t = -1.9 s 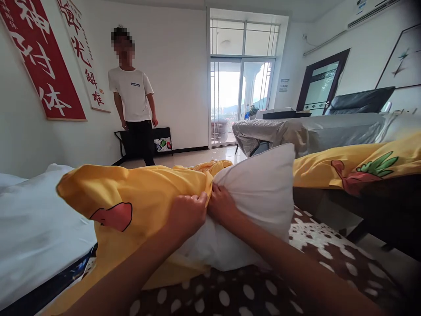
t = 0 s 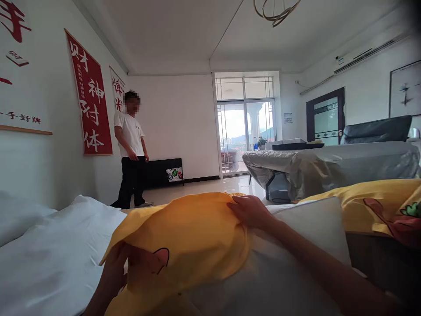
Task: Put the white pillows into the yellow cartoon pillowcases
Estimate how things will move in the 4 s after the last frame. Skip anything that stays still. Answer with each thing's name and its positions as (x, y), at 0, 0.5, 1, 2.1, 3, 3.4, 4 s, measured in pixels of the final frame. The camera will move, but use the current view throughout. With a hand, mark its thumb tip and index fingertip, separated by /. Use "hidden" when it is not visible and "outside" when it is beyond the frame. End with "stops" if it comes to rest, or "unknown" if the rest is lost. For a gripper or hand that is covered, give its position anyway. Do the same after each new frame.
yellow cartoon pillowcase: (181, 241) (180, 252) (175, 256) (184, 245) (182, 250) (180, 260) (176, 263)
white pillow: (276, 259) (271, 255) (265, 265) (266, 259) (263, 258) (263, 267) (264, 265)
right hand: (230, 204)/(238, 213) (159, 243)/(148, 212) (155, 214)/(158, 223) (163, 223)/(166, 216) (165, 220)/(157, 224) (145, 224)/(136, 229) (154, 233)/(152, 231)

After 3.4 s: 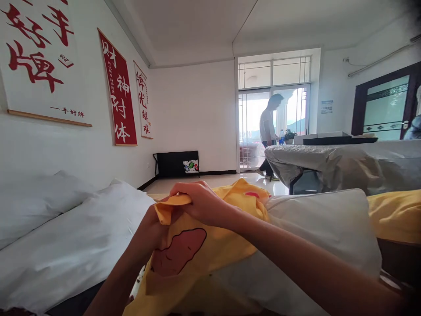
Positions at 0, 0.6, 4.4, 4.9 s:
yellow cartoon pillowcase: (207, 237) (205, 239) (229, 224) (231, 220)
white pillow: (296, 250) (298, 248) (297, 281) (269, 262)
left hand: (180, 209)/(181, 208) (167, 206)/(166, 203) (192, 261)/(190, 277) (234, 226)/(237, 230)
right hand: (181, 202)/(175, 205) (188, 210)/(187, 208) (290, 213)/(297, 212) (296, 233)/(283, 228)

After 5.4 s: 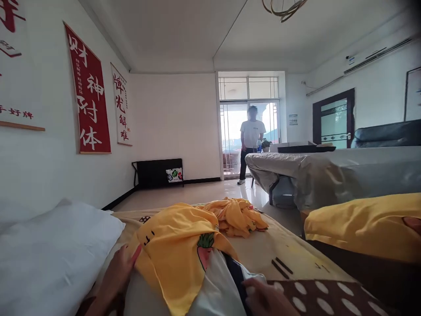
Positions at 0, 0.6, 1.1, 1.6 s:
yellow cartoon pillowcase: (178, 246) (177, 256) (185, 256) (174, 301)
white pillow: (207, 290) outside outside outside
left hand: (142, 248)/(137, 244) (125, 312)/outside outside outside
right hand: (251, 290)/(236, 272) (247, 238)/(243, 242) (274, 255)/(255, 246) outside

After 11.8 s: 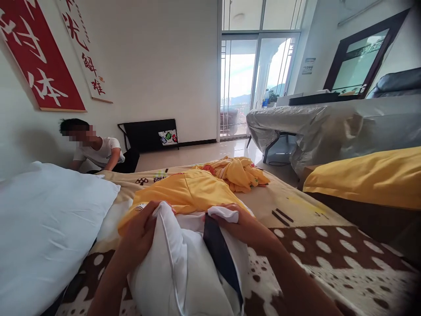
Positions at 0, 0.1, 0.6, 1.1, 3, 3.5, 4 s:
white pillow: (187, 259) (190, 264) (189, 271) (191, 282) outside hidden hidden
left hand: (162, 219)/(166, 212) (172, 227)/(175, 225) (197, 220)/(188, 239) (194, 222)/(195, 234) (251, 236)/(230, 266) outside unknown
right hand: (211, 215)/(216, 225) (207, 214)/(215, 228) (203, 215)/(208, 227) unknown

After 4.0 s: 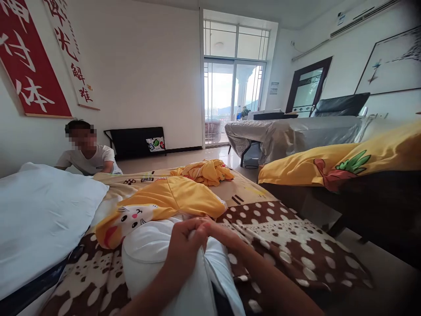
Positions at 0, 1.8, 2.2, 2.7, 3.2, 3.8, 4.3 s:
yellow cartoon pillowcase: (164, 200) hidden (176, 200) (176, 196) stops
white pillow: (178, 268) (203, 256) (202, 271) (198, 258) (197, 261) (195, 265) (193, 262)

